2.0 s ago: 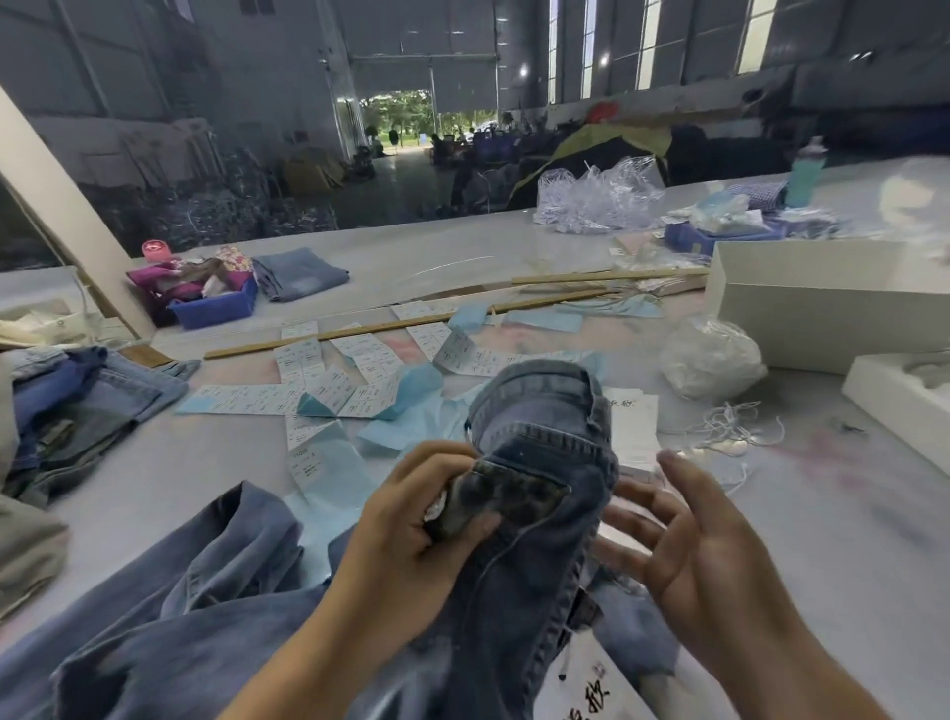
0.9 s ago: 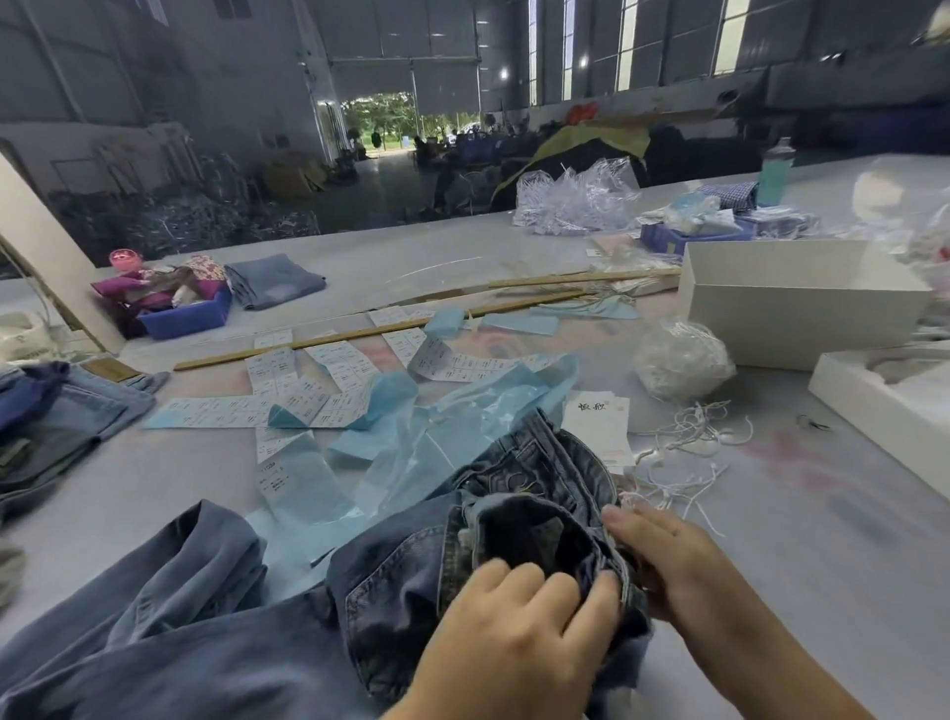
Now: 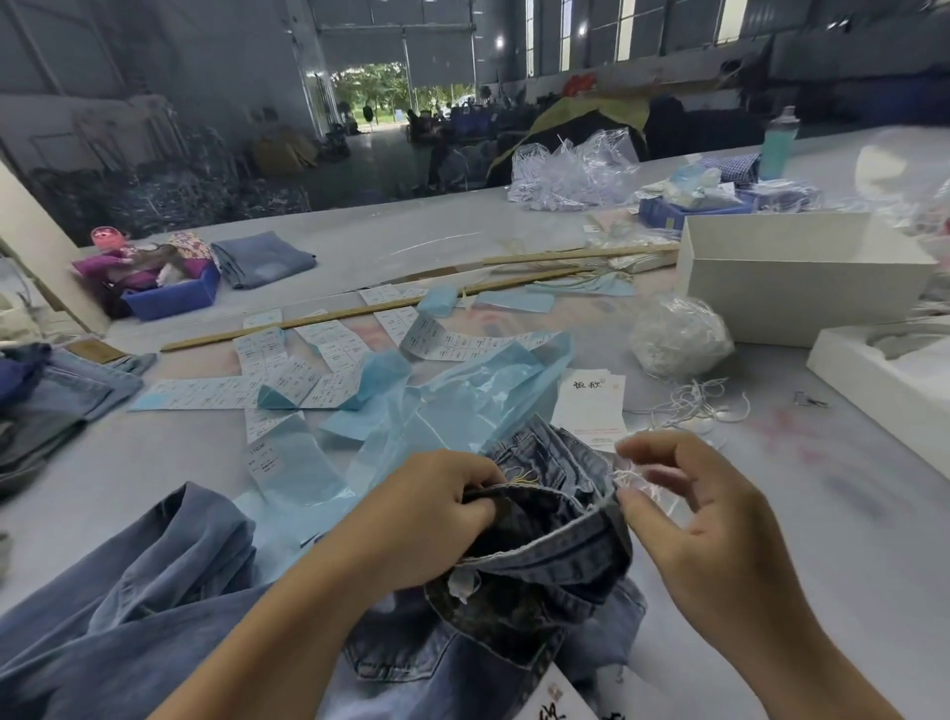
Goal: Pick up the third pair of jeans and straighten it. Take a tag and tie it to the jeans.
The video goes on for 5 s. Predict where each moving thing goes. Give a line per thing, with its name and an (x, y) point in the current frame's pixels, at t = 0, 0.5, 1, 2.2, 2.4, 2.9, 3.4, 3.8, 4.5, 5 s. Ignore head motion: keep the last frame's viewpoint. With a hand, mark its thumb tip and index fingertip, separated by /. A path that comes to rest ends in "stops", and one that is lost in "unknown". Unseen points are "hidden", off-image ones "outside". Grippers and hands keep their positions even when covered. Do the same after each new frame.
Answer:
blue jeans: (445, 616) (415, 634) (416, 672) (383, 694) (398, 682) (441, 581) (347, 540) hidden hidden hidden
strip of size stickers on blue backing: (245, 392) (245, 392) (245, 392) (245, 392) (245, 392) (245, 392) (245, 392) (273, 380) (313, 367) (328, 358)
left hand: (492, 504)/(512, 513) (516, 484)/(517, 515) (487, 528)/(503, 546) (473, 556)/(475, 564) (480, 535)/(463, 464) (452, 460)/(463, 455) (347, 420)/(337, 408) (356, 419)/(360, 415) (305, 388)/(281, 374) (282, 393)/(271, 367)
right hand: (613, 483)/(612, 461) (524, 559)/(586, 587) (493, 565)/(497, 554) (484, 583)/(489, 588) (542, 537)/(540, 550) (418, 437)/(421, 426) (355, 375)/(349, 379) (347, 388)/(364, 376) (380, 349)/(376, 359) (394, 328)/(381, 329)

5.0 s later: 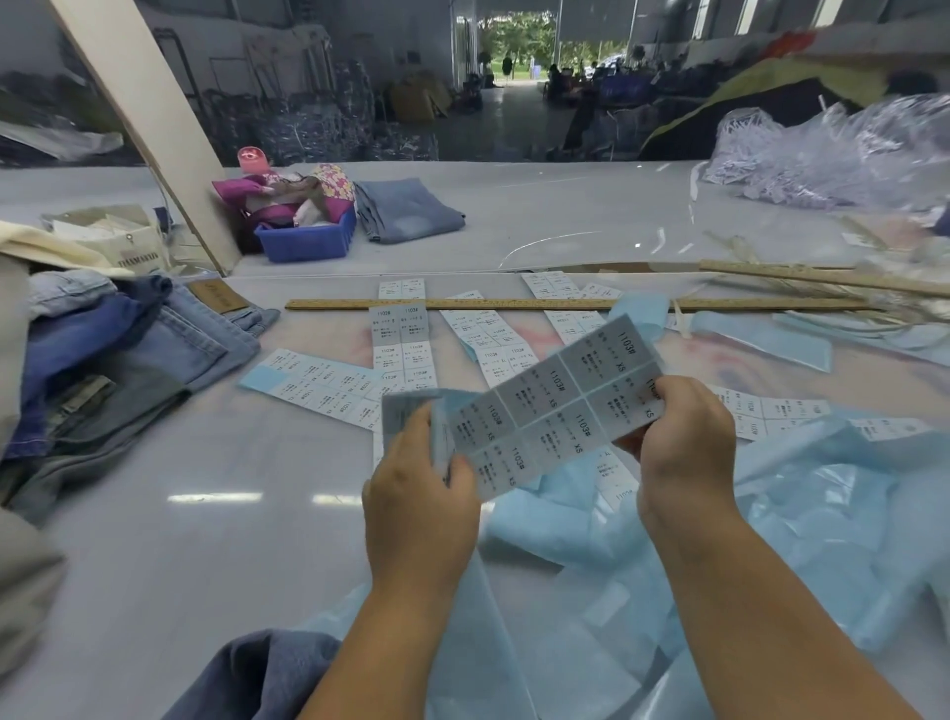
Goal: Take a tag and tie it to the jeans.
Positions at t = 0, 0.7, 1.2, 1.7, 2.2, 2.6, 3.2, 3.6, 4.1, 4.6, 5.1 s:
strip of size stickers on blue backing: (542, 413) (502, 401) (500, 423) (481, 371) (516, 400) (507, 387) (443, 398) (507, 444) (457, 389) (459, 429) (536, 417)
left hand: (456, 450)/(446, 403) (547, 471)/(566, 434) (464, 406)/(496, 394) (513, 442)/(490, 393) (457, 405)/(456, 399) (449, 402)/(461, 415) (508, 439)/(515, 422) (448, 489)/(432, 416) (445, 432)/(468, 410) (478, 492)/(470, 432) (478, 467)/(489, 479)
right hand: (660, 383)/(641, 383) (533, 394)/(514, 393) (566, 409)/(535, 404) (473, 390)/(492, 383) (572, 400)/(551, 376) (585, 401)/(561, 381) (463, 399)/(492, 395) (607, 407)/(594, 382) (454, 410)/(477, 405) (525, 429)/(558, 397) (483, 439)/(471, 476)

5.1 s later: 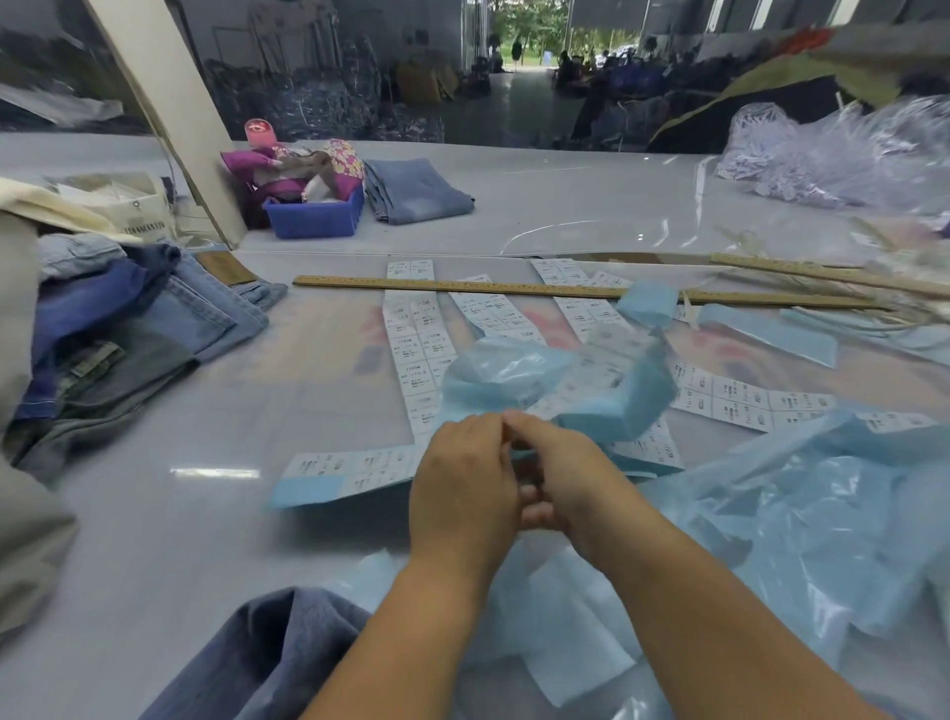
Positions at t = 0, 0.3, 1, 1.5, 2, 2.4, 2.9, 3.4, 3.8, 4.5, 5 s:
strip of size stickers on blue backing: (549, 398) (570, 390) (543, 381) (546, 353) (540, 372) (537, 379) (531, 378) (521, 381) (518, 434) (497, 427) (497, 427)
white size sticker: hidden hidden hidden hidden hidden hidden (502, 401) (498, 378) (473, 365) outside outside
left hand: (491, 445)/(502, 457) (525, 466)/(528, 424) (454, 429)/(453, 400) (520, 431)/(513, 431) (503, 437)/(505, 405) (521, 444)/(524, 421) (513, 440)/(522, 418) (497, 419)/(510, 431) (428, 373)/(446, 379) (941, 450)/(948, 418) outside
right hand: (497, 417)/(483, 453) (573, 398)/(567, 402) (615, 372)/(595, 365) (512, 408)/(493, 396) (506, 452)/(505, 391) (518, 472)/(507, 405) (516, 465)/(519, 369) (513, 451)/(535, 354) (560, 439)/(553, 400) outside outside

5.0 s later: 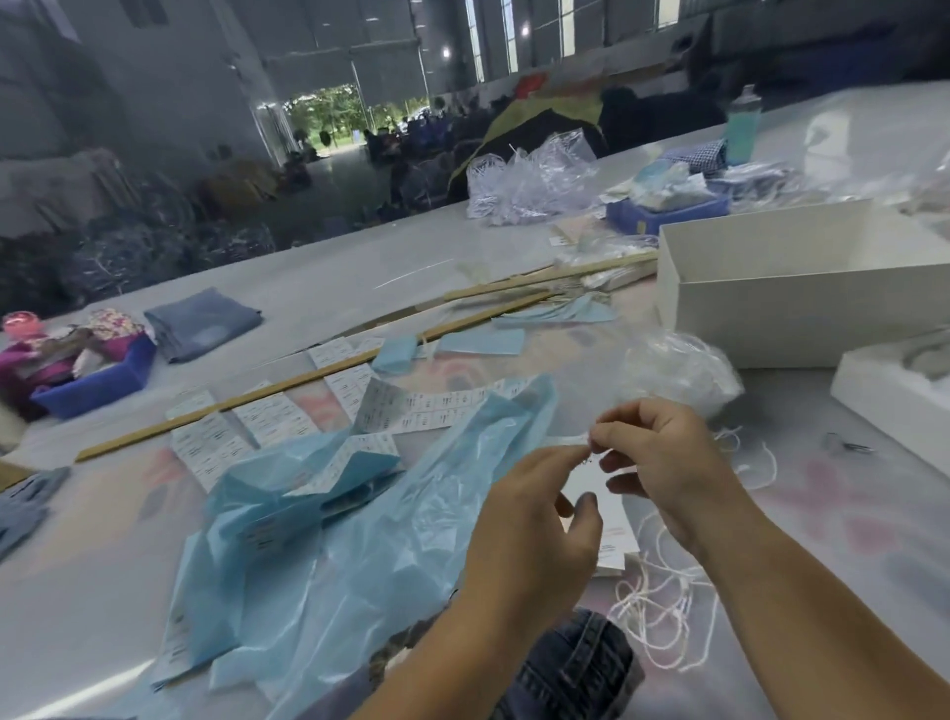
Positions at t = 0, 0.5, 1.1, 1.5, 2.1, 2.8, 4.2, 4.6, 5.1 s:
white size sticker: (572, 442) (586, 477) (581, 493) (580, 496) (592, 500) (592, 500) hidden (605, 523) (613, 543)
white hang tag: (609, 520) (609, 520) (609, 520) (589, 510) (602, 510) (594, 484) (610, 450) (617, 497) (618, 516)
left hand: (594, 494)/(601, 440) (552, 492)/(552, 493) (559, 509)/(556, 512) (559, 508)/(556, 510) (620, 562)/(595, 494) (595, 533)/(583, 532) (579, 515)/(576, 520) (577, 575)/(592, 560) (607, 547)/(574, 505)
right hand: (590, 430)/(592, 431) (602, 481)/(613, 468) (604, 495)/(607, 484) (589, 504)/(605, 488) (654, 552)/(651, 554) (675, 537)/(654, 508) (626, 443)/(600, 491) (628, 509)/(615, 515) (637, 531)/(613, 530)

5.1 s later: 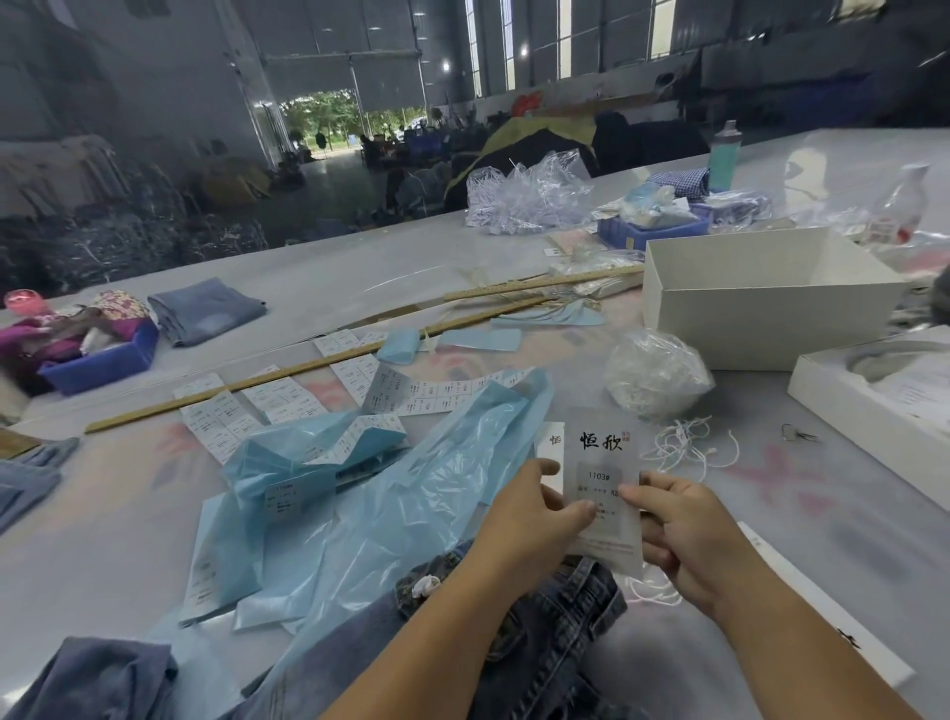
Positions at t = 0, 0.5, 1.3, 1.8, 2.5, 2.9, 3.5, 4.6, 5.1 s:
white size sticker: (598, 499) (540, 571) outside (550, 672) (499, 664) (488, 693) (503, 704) outside hidden
white hang tag: (601, 491) (539, 552) outside (554, 687) (497, 656) (490, 691) (502, 695) outside hidden
white tag string: hidden hidden (563, 616) (544, 582) (526, 598) (549, 601) (636, 613) (585, 657) (577, 646)
left hand: (594, 499)/(566, 467) (527, 530)/(547, 525) (463, 684)/(464, 628) (545, 594)/(563, 606) (498, 586)/(501, 594) (483, 602)/(487, 631) (501, 630)/(499, 605) (573, 679)/(566, 655) (583, 673)/(581, 671)
right hand: (619, 489)/(598, 489) (556, 487)/(533, 499) (562, 614)/(551, 627) (541, 578)/(542, 614) (534, 613)/(543, 645) (610, 598)/(601, 625) (647, 544)/(654, 539) (591, 605)/(593, 562) (567, 618)/(578, 590)

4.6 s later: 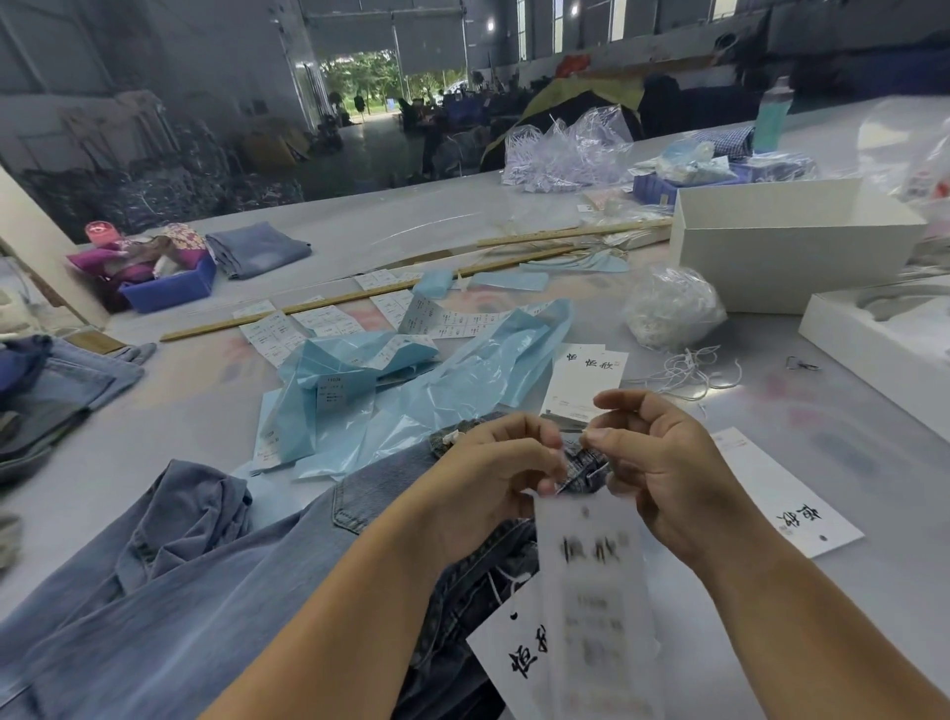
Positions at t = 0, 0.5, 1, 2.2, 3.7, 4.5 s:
blue jeans: (327, 564) (327, 564) (366, 541) (365, 572) (343, 567) (343, 567)
white size sticker: (594, 626) hidden hidden (606, 676) (521, 537) (534, 567)
white hang tag: (594, 609) hidden hidden (606, 667) (523, 534) (534, 567)
white tag string: (576, 463) (572, 477) (580, 476) (601, 499) (592, 477) (567, 443)
left hand: (565, 469)/(560, 451) (574, 488)/(573, 488) (609, 554)/(595, 567) (600, 521)/(579, 533) (522, 433)/(525, 431) (550, 463)/(544, 450)
right hand: (585, 436)/(590, 404) (566, 464)/(577, 442) (578, 463)/(586, 445) (602, 465)/(608, 449) (601, 481)/(600, 470) (563, 473)/(561, 430)

